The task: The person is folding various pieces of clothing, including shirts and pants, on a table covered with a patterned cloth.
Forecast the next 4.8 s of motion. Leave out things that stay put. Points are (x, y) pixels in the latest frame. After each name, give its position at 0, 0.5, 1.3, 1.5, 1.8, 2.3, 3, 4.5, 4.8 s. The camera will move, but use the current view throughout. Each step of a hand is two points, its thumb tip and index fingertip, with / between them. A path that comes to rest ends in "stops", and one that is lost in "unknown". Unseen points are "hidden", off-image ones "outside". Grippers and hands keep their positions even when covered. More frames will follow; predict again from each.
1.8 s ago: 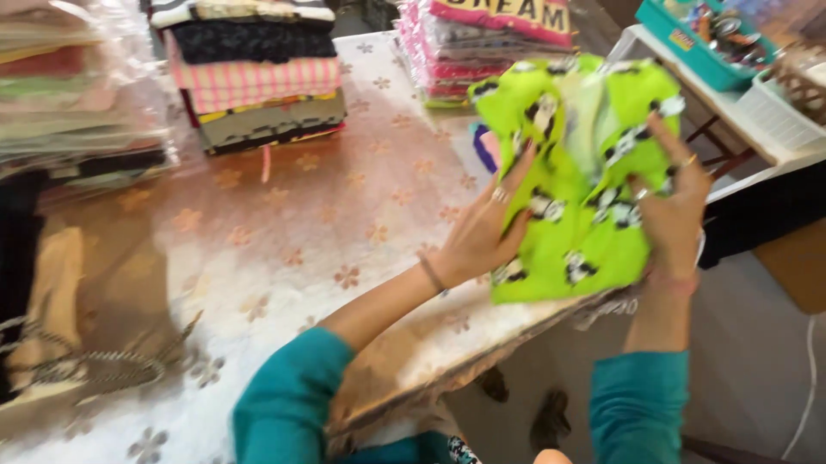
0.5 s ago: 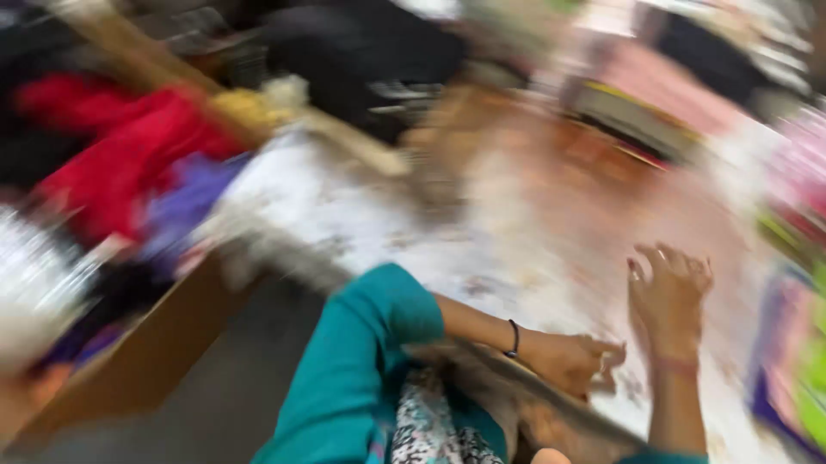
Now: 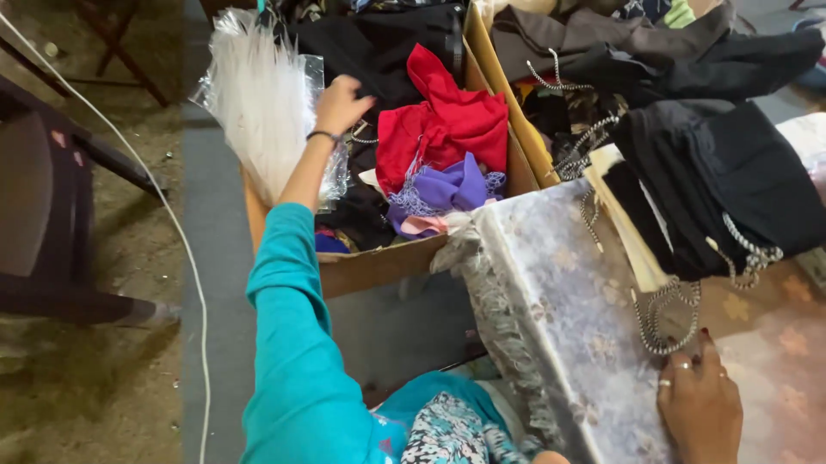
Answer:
purple fringed scarf: (445, 191) (460, 189) (334, 184) (369, 183) stops
red cloth: (441, 126) (441, 126) (402, 145) (425, 170) (430, 212) (425, 191) stops
off-white drawstring pants: hidden hidden (477, 131) (477, 131) (477, 131) (465, 149) outside outside outside
left hand: (380, 108)/(363, 94) (403, 163)/(415, 143) (367, 105)/(367, 86) (425, 159)/(420, 129) (415, 220)/(417, 213) (482, 156)/(476, 144) outside outside outside
right hand: (673, 369)/(678, 356) (726, 370)/(719, 355) (678, 378)/(686, 364) (671, 371)/(678, 354) (673, 358)/(682, 335) (671, 342)/(683, 328) outside outside outside

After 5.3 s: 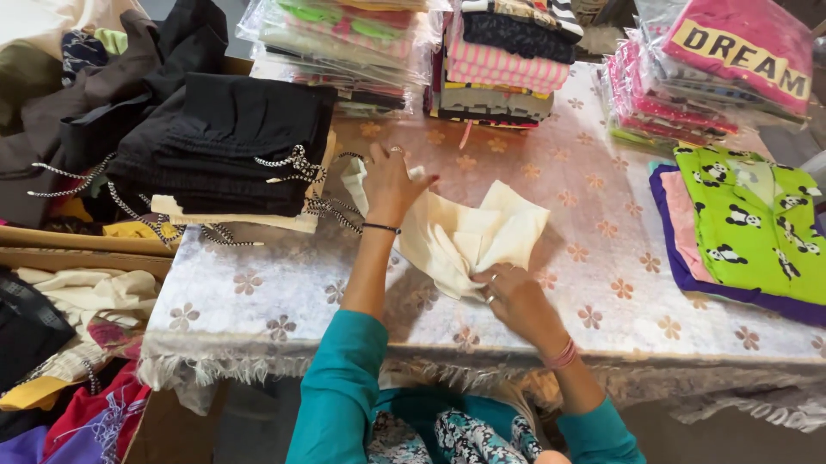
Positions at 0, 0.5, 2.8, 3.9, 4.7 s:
off-white drawstring pants: (465, 235) (465, 201) (492, 129) (492, 183) (538, 172)
left hand: (427, 173)/(403, 155) (397, 140)/(394, 115) outside (420, 170)/(400, 139) (373, 167)/(381, 158)
right hand: (486, 291)/(481, 278) (512, 194)/(520, 179) (619, 209)/(625, 201) (625, 202)/(625, 201) (697, 182)/(717, 169)

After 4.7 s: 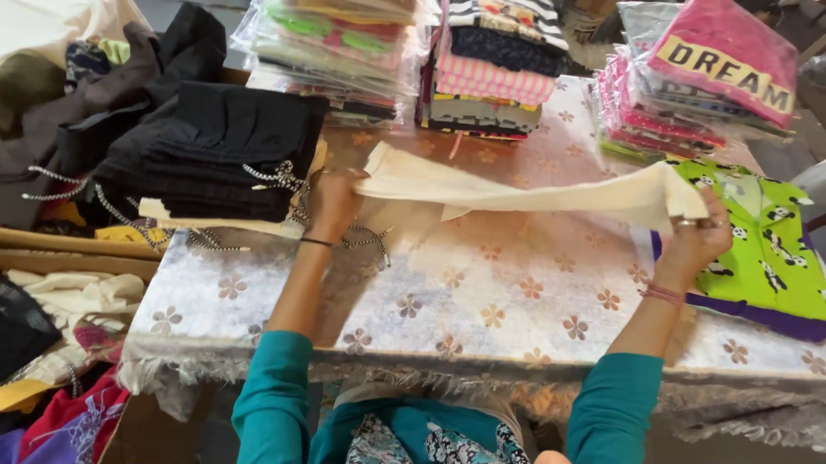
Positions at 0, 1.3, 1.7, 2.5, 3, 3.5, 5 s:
off-white drawstring pants: (523, 193) (479, 217) (473, 214) (464, 214) (436, 213) (430, 210) (429, 213)
left hand: (357, 186)/(366, 176) (353, 187)/(329, 179) (430, 197)/(409, 164) (523, 245)/(514, 204) (474, 194)/(485, 198) (466, 193)/(460, 173) (363, 197)/(343, 197)
right hand: (686, 205)/(706, 192) (628, 224)/(649, 226) (625, 225)/(644, 225) (626, 224)/(645, 222) (528, 225)/(519, 200) (492, 242)/(507, 210) (491, 221)/(509, 185)

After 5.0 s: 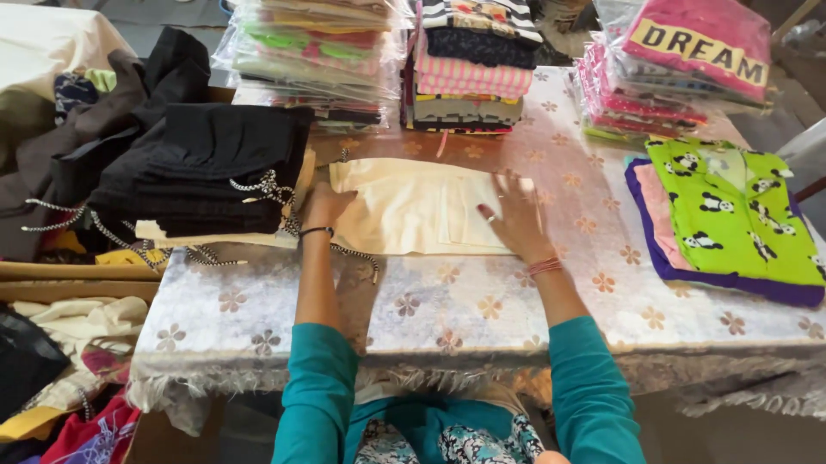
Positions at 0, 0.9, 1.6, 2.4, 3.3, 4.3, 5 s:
off-white drawstring pants: (419, 206) (488, 208) (479, 206) (442, 196) (229, 88) (215, 100) (195, 130)
left hand: (354, 195)/(334, 197) (488, 220)/(472, 181) (477, 207)/(442, 162) (471, 180)/(469, 171) (189, 122)/(215, 107) (179, 91)/(163, 74) (239, 174)/(243, 149)
right hand: (479, 210)/(494, 175) (515, 201)/(526, 196) (493, 210)/(501, 184) (483, 223)/(471, 189) (473, 239)/(452, 227) (470, 226)/(452, 222) (468, 240)/(451, 224)

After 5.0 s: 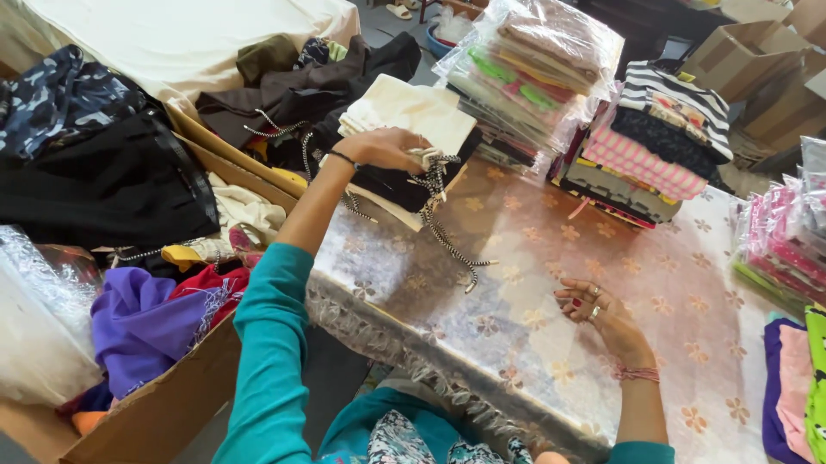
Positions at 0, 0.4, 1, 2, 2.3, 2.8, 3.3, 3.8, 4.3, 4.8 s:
cream-yellow pants: (243, 213) (243, 213) (243, 213) (221, 198) (222, 175) (424, 255) (499, 257) (505, 273) (524, 297) (548, 309)
left hand: (421, 163)/(430, 146) (418, 140)/(411, 120) (210, 240)/(195, 243) (175, 163)/(179, 164) (330, 158)/(315, 166) (563, 280)/(553, 245) (592, 355)/(611, 333) (580, 273)/(575, 226) (569, 369)/(586, 366) (486, 338)/(501, 321)
right hand: (577, 306)/(565, 285) (575, 300)/(561, 279) (580, 293)/(563, 273) (578, 304)/(568, 283) (581, 306)/(569, 287) (568, 305)/(570, 283) (686, 285)/(691, 276) (691, 303)/(714, 279) (805, 364)/(798, 365) outside

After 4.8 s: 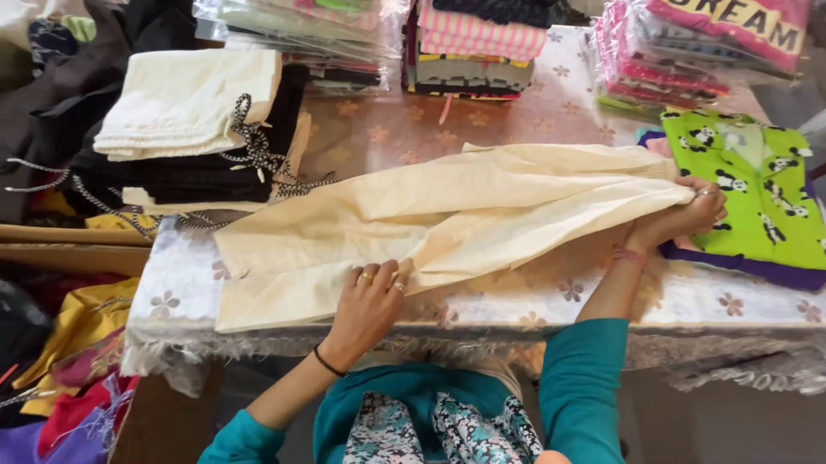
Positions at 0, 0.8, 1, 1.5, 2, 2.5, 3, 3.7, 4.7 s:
cream-yellow pants: (445, 226) (456, 233) (449, 215) (438, 224) (421, 217) (445, 225) (452, 229) (400, 238) (390, 243)
left hand: (395, 291)/(401, 267) (304, 298)/(305, 292) (258, 236)/(253, 232) (259, 280)/(255, 270) (237, 242)/(228, 234) (227, 350)/(239, 316) (262, 376)/(262, 364) (184, 338)/(183, 317) (167, 271)/(165, 267)
right hand: (683, 177)/(682, 184) (673, 156)/(675, 162) (634, 173)/(634, 175) (624, 181)/(623, 177) (603, 181)/(611, 168) (621, 192)/(623, 185) (602, 202)/(610, 186) (631, 110)/(630, 95) (602, 158)/(592, 148)

